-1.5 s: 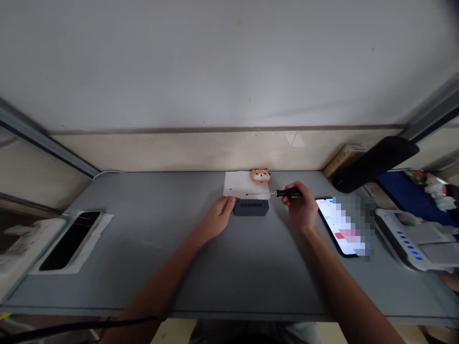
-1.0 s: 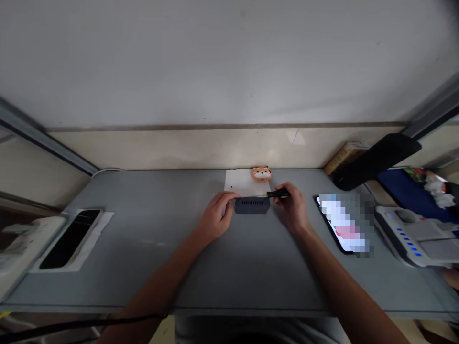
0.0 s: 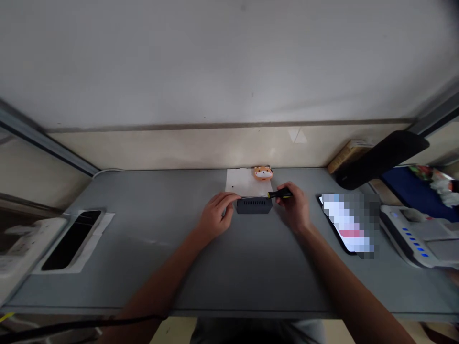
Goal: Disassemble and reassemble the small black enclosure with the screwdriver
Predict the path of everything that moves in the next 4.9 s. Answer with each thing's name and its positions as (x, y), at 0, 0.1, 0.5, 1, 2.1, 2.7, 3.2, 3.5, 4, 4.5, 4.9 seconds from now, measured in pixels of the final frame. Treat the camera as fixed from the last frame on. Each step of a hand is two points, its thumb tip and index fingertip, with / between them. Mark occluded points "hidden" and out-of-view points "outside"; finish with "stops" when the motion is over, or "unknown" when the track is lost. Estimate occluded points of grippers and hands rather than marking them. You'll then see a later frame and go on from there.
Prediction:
black and yellow screwdriver: (277, 194) (277, 194) (268, 189) (259, 192) (293, 195) (295, 195) (301, 188) (302, 182) (293, 217) (282, 220) (267, 228)
left hand: (228, 203)/(242, 199) (228, 203)/(242, 199) (229, 206)/(244, 202) (223, 201)/(237, 201) (241, 214)/(259, 204) (240, 212)/(257, 201) (234, 211)/(252, 198) (237, 209)/(239, 199) (238, 203)/(240, 203) stops
right hand: (285, 181)/(279, 191) (285, 181)/(279, 191) (277, 180)/(269, 187) (261, 190)/(258, 189) (303, 189)/(300, 191) (305, 188)/(301, 192) (312, 182)/(310, 187) (312, 174)/(308, 179) (293, 200)/(293, 219) (282, 204)/(284, 224) (267, 216)/(265, 233)

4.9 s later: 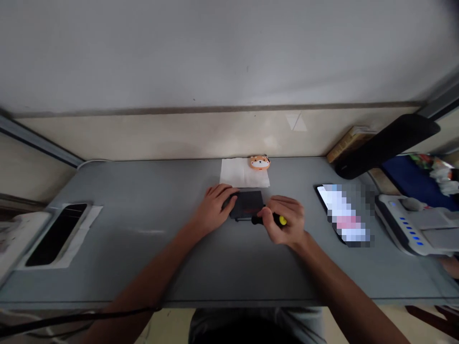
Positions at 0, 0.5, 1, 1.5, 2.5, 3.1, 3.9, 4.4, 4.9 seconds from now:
black and yellow screwdriver: (262, 220) (278, 200) (294, 186) (299, 185) (277, 196) (277, 208) (284, 199) (279, 201) (282, 187)
small black enclosure body: (246, 204) (247, 204) (245, 202) (248, 203) (232, 212) (235, 215) (232, 212) stops
tiny black screw: hidden hidden hidden hidden hidden (249, 224) (249, 224) (249, 224) (245, 194)
left hand: (233, 196)/(239, 193) (243, 204)/(243, 209) (235, 175)/(232, 179) (245, 204)/(242, 193) (227, 191)/(238, 192) (239, 204)/(246, 207) (226, 176)/(224, 180) (221, 174)/(226, 177) (244, 194)/(244, 199)
right hand: (262, 207)/(260, 224) (288, 180)/(278, 199) (304, 172)/(293, 182) (314, 170)/(300, 180) (283, 181)/(277, 195) (279, 188)/(275, 206) (285, 180)/(281, 195) (281, 181)/(276, 198) (292, 171)/(284, 184)

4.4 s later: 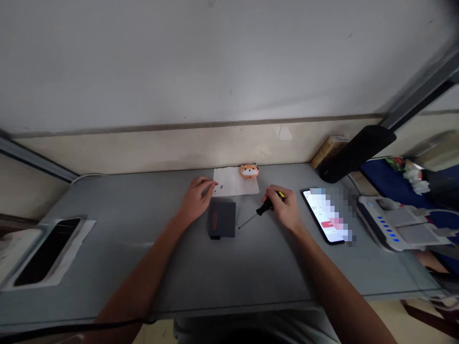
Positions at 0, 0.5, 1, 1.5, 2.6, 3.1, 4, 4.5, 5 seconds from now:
black and yellow screwdriver: (265, 206) (268, 194) (265, 192) (269, 191) (270, 214) (269, 209) (277, 206) (262, 217) (260, 217)
small black enclosure body: (222, 219) (222, 219) (222, 219) (222, 219) (232, 217) (243, 213) (232, 213) (237, 215) (237, 215)
tiny black screw: (239, 228) (234, 202) (215, 188) stops
left hand: (213, 184)/(217, 186) (234, 202)/(234, 206) (212, 189)/(214, 191) (208, 190)/(213, 192) (226, 230)/(229, 210) (240, 231)/(232, 207) (224, 226)/(224, 211) (237, 231)/(243, 206) (236, 228)/(242, 211)
right hand: (266, 188)/(263, 204) (275, 178)/(270, 191) (272, 177)/(267, 190) (276, 176)/(271, 188) (269, 196)/(274, 215) (275, 201)/(269, 213) (283, 188)/(281, 203) (265, 200)/(266, 217) (265, 203)/(264, 219)

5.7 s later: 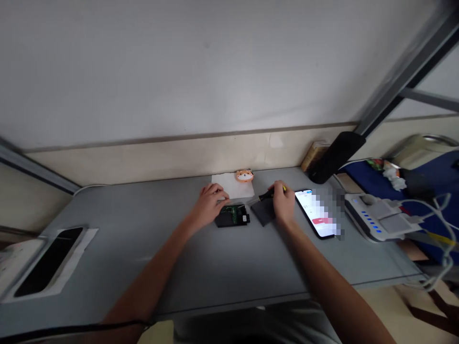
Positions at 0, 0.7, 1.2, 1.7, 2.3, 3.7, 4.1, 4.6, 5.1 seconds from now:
black and yellow screwdriver: (270, 193) (254, 202) (230, 196) (236, 197) (235, 196) (234, 185) (231, 187) (231, 188) (235, 185)
tiny black screw: (229, 198) (237, 190) (237, 190) (237, 190) (237, 190) hidden hidden hidden hidden
left hand: (230, 197)/(229, 200) (221, 200)/(223, 205) (222, 205)/(226, 208) stops
right hand: (277, 182)/(270, 191) (261, 186)/(259, 199) (231, 182)/(237, 193) (239, 183)/(240, 195) (238, 184)/(239, 196) (240, 172)/(237, 180) (240, 169)/(232, 179) (238, 170)/(237, 178) (248, 163)/(236, 181)

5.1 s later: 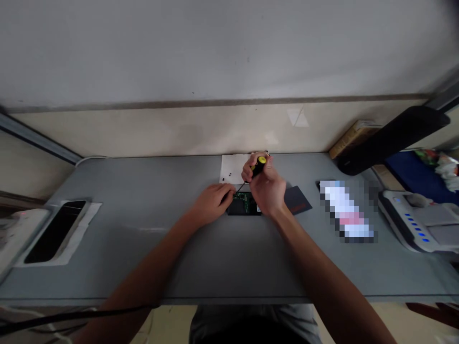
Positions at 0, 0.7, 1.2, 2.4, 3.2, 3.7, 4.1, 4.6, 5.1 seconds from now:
black and yellow screwdriver: (255, 171) (258, 172) (258, 172) (259, 172) (258, 173) (268, 170) (306, 161) (327, 158) (363, 162)
tiny black screw: hidden hidden hidden hidden hidden (238, 190) (252, 177) stops
left hand: (231, 193)/(234, 197) (232, 192)/(234, 196) (233, 191)/(235, 195) (232, 192)/(235, 196) (232, 192)/(235, 197) (236, 192)/(237, 195) (251, 178)/(248, 181) (257, 186)/(261, 172) (248, 211)/(254, 188)
right hand: (278, 143)/(256, 165) (283, 144)/(259, 168) (283, 143)/(259, 169) (281, 146)/(260, 173) (271, 150)/(259, 173) (295, 141)/(277, 166) (340, 138)/(322, 155) (362, 129)/(336, 150) (419, 133)/(368, 159)

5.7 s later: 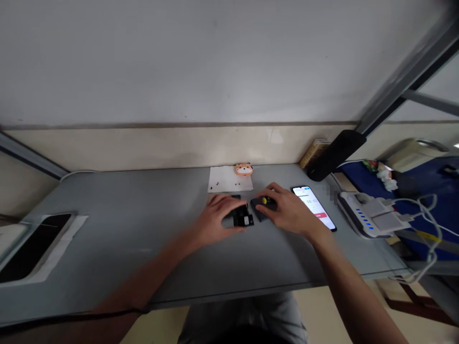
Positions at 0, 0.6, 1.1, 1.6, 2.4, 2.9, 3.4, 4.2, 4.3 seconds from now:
black and yellow screwdriver: (270, 203) (254, 195) (253, 198) (252, 196) (254, 195) stops
small black enclosure body: (240, 212) (228, 204) (223, 202) stops
black enclosure cover with red logo: (261, 209) (249, 205) (246, 205) stops
green circuit board: (243, 217) (240, 228) stops
left hand: (244, 227)/(246, 205) (223, 205)/(226, 199) (209, 200)/(212, 206) (205, 196)/(212, 195) (208, 196)/(215, 194) (205, 196)/(213, 193) (208, 198)/(216, 196) stops
right hand: (257, 205)/(254, 201) (244, 203)/(242, 193) (245, 195)/(240, 195) (244, 193)/(240, 192) (246, 192)/(242, 193) stops

